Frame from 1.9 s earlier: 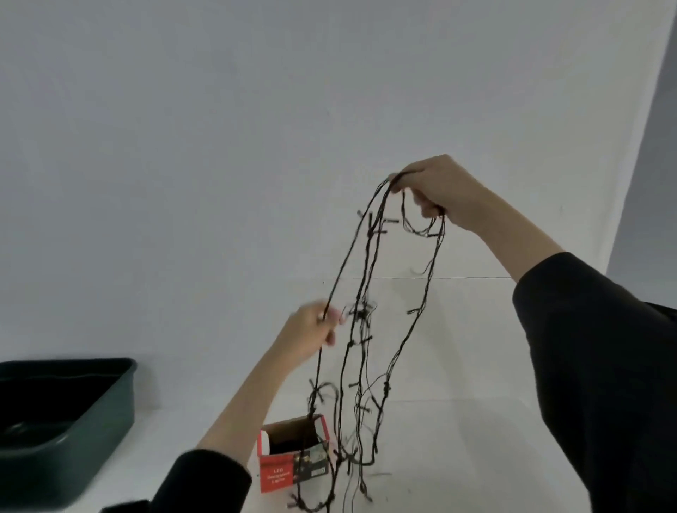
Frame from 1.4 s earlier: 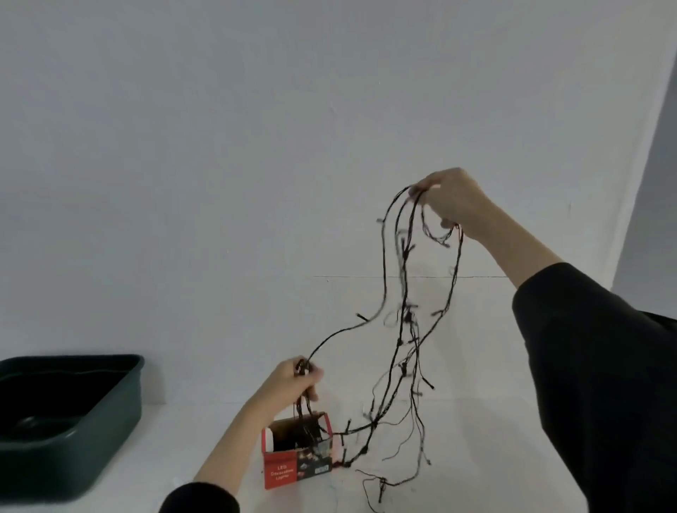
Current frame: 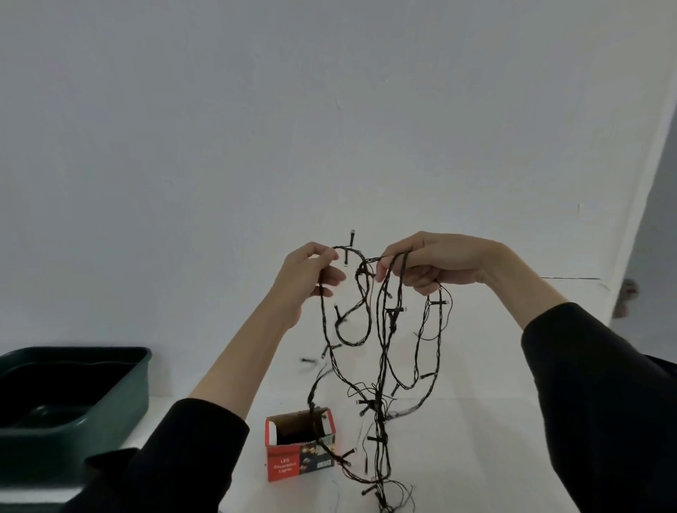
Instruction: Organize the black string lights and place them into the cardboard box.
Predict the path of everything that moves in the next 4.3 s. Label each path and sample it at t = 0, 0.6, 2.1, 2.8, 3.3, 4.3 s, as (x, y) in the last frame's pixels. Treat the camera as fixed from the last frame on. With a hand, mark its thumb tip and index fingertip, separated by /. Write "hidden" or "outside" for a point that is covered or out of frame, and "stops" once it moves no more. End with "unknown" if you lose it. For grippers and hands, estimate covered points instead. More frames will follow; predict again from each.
black string lights: (379, 360) (390, 333) (397, 276) (391, 285) (395, 280) (331, 359)
left hand: (332, 251)/(337, 257) (230, 347)/(235, 347) (433, 223)/(435, 235) (383, 246)/(396, 262) (414, 277)/(415, 304) (365, 288)/(373, 264)
right hand: (385, 271)/(380, 285) (413, 202)/(408, 215) (409, 90)/(391, 56) (418, 94)/(400, 86) (405, 68)/(406, 75) (382, 414)/(379, 348)

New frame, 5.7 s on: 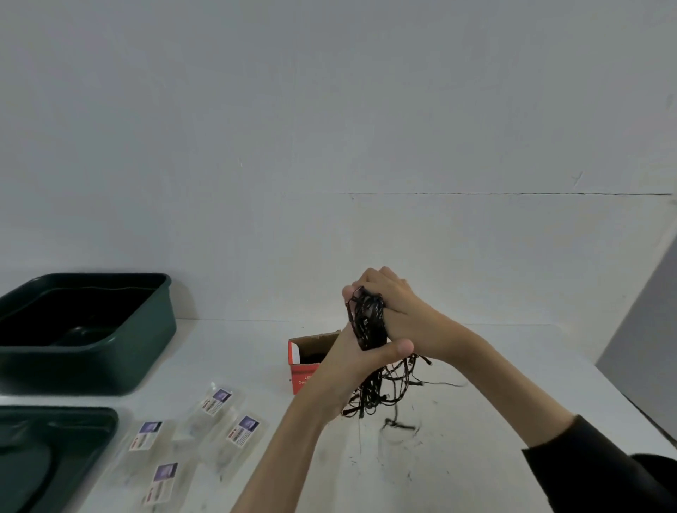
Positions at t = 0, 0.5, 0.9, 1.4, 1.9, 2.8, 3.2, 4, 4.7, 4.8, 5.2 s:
black string lights: (376, 349) (372, 364) (361, 365) (315, 390) (313, 376) (328, 359) (339, 401) (315, 405) (327, 400) (322, 412) (303, 408)
red cardboard box: (310, 362) (310, 362) (310, 362) (310, 362) (310, 362) (323, 411) (323, 404) (318, 411) (321, 413) (321, 417) (324, 410)
left hand: (420, 356)/(404, 300) (406, 373)/(397, 386) (385, 340)/(393, 328) (302, 335)/(306, 359) (305, 341)/(313, 352) (340, 339)/(341, 330) (326, 401)/(331, 408) (310, 411)/(313, 383) (313, 385)/(319, 396) (314, 392)/(315, 398) (274, 369)/(281, 354)

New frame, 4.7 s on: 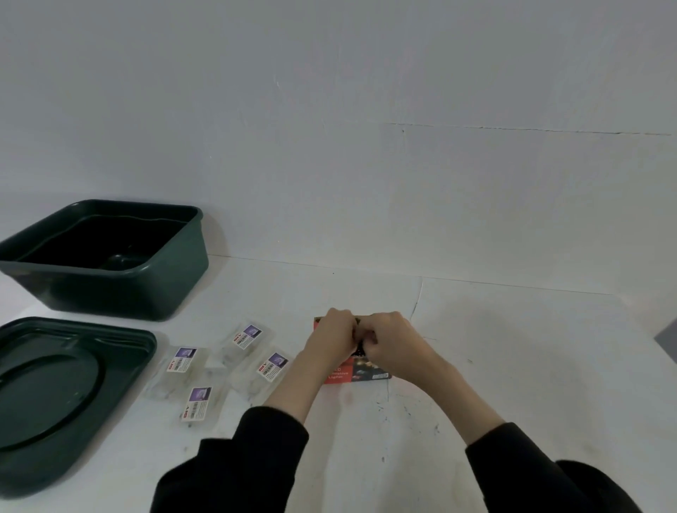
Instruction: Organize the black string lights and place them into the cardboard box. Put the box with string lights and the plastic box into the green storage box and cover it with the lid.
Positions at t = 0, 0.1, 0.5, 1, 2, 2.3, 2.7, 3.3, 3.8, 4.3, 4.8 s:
black string lights: (359, 348) (354, 359) (333, 353) (335, 349) hidden hidden hidden hidden hidden hidden hidden
red cardboard box: (352, 360) (352, 363) (354, 357) (350, 346) (351, 355) (348, 332) (296, 318) (296, 318) (296, 318) (302, 312) (315, 222)
green storage box: (109, 258) (109, 258) (109, 258) (109, 258) (109, 258) (109, 258) (109, 258) (99, 201) (407, 255) (467, 374) (450, 371)
left hand: (345, 332)/(352, 343) (346, 338)/(347, 344) (307, 311)/(314, 297) (324, 299)/(324, 282) (343, 362)/(348, 340) (309, 325)/(316, 302) (168, 282)/(135, 240) (181, 265)/(191, 241) (510, 363)/(541, 314) (319, 329)/(327, 278) (340, 217)/(281, 191)
right hand: (375, 340)/(360, 348) (365, 342)/(358, 351) (342, 351)/(341, 365) (337, 348)/(328, 345) (372, 371)/(375, 348) (365, 357)/(364, 337) (321, 344)/(328, 296) (294, 264)/(312, 235) (518, 308)/(504, 284) (584, 364)/(552, 326) (537, 349)/(558, 302)

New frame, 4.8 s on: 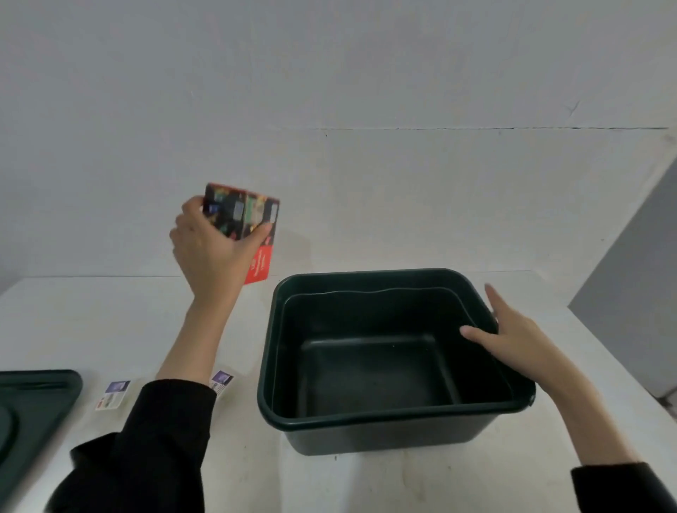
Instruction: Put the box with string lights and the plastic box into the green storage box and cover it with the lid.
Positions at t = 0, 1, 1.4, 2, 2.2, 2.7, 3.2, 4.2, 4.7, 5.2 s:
red cardboard box: (241, 231) (441, 360) (440, 348) stops
small clear plastic box: (220, 383) (220, 383) (220, 383) (232, 392) (214, 315) (326, 286) (324, 295) (317, 294) (321, 290) (326, 293)
left hand: (267, 223)/(203, 201) (410, 299)/(402, 286) (220, 366)/(215, 350) (238, 400)/(217, 368) (228, 334)/(191, 286) (329, 284)/(320, 273) (319, 296)/(309, 274) (316, 294)/(313, 270) (330, 289)/(317, 264) (339, 298)/(320, 279)
right hand: (462, 327)/(478, 281) (408, 342)/(426, 311) (325, 344)/(337, 309) (311, 360)/(316, 334) (297, 316)/(297, 287) (351, 287)/(351, 277) (349, 293)/(356, 264) (351, 299)/(330, 270) (334, 300)/(331, 255) (317, 327)/(330, 258)

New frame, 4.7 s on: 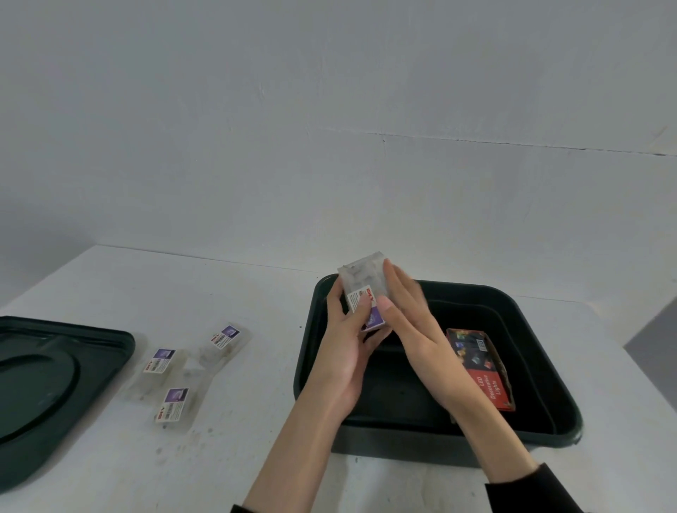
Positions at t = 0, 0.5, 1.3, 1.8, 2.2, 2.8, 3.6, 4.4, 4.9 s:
small clear plastic box: (366, 291) (371, 296) (352, 341) (347, 350) (344, 348) (350, 348) stops
small clear plastic box: (222, 345) (222, 345) (222, 345) (222, 345) (220, 334) (332, 271) (417, 359) (403, 357) (403, 357)
small clear plastic box: (173, 406) (173, 406) (173, 406) (173, 406) (173, 406) (173, 406) (173, 406) (173, 406) (197, 388)
left hand: (374, 292)/(362, 265) (382, 302)/(363, 281) (242, 306)/(223, 282) (212, 322)/(201, 302) (233, 345)/(214, 322) (350, 293)/(339, 235) (407, 362)/(420, 333) (214, 399)/(165, 364) (208, 398)/(179, 365)
right hand: (378, 303)/(378, 259) (360, 327)/(378, 261) (370, 351)/(360, 327) (358, 364)/(347, 328) (356, 357)/(350, 324) (391, 277)/(391, 276) (436, 282)/(429, 279) (292, 327)/(301, 293) (294, 327)/(303, 293)

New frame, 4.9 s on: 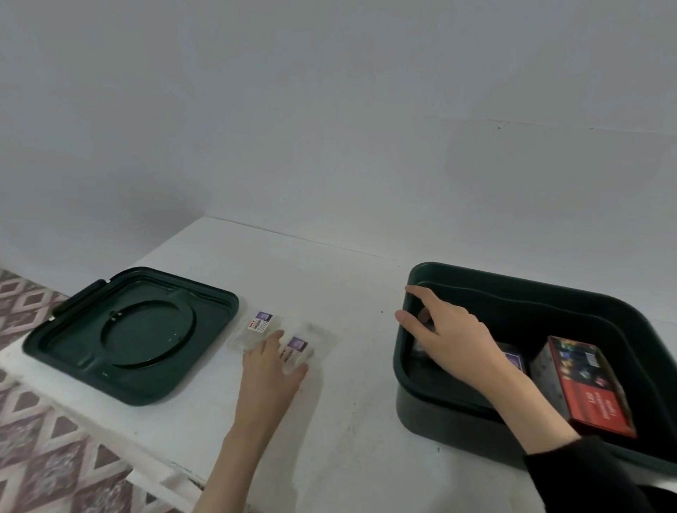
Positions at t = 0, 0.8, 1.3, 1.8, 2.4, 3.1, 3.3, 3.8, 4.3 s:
small clear plastic box: (297, 350) (442, 367) (434, 381) (438, 383) stops
small clear plastic box: (256, 329) (256, 329) (256, 329) (268, 322) (523, 326) (528, 404) (517, 400) (521, 403) (521, 403)
left hand: (305, 361)/(281, 327) (388, 290)/(378, 252) (301, 327)/(270, 296) (272, 333)/(264, 303) (526, 355)/(527, 298) (519, 392)/(538, 369) (527, 393)/(528, 349) (272, 300)/(255, 274) (195, 341)/(196, 338)
right hand: (397, 308)/(404, 277) (444, 382)/(443, 347) (432, 393)/(433, 359) (419, 365)/(430, 354) (552, 296)/(533, 274) (559, 311)/(549, 302) (559, 312)/(549, 303) (392, 309)/(424, 283) (380, 313)/(408, 279)

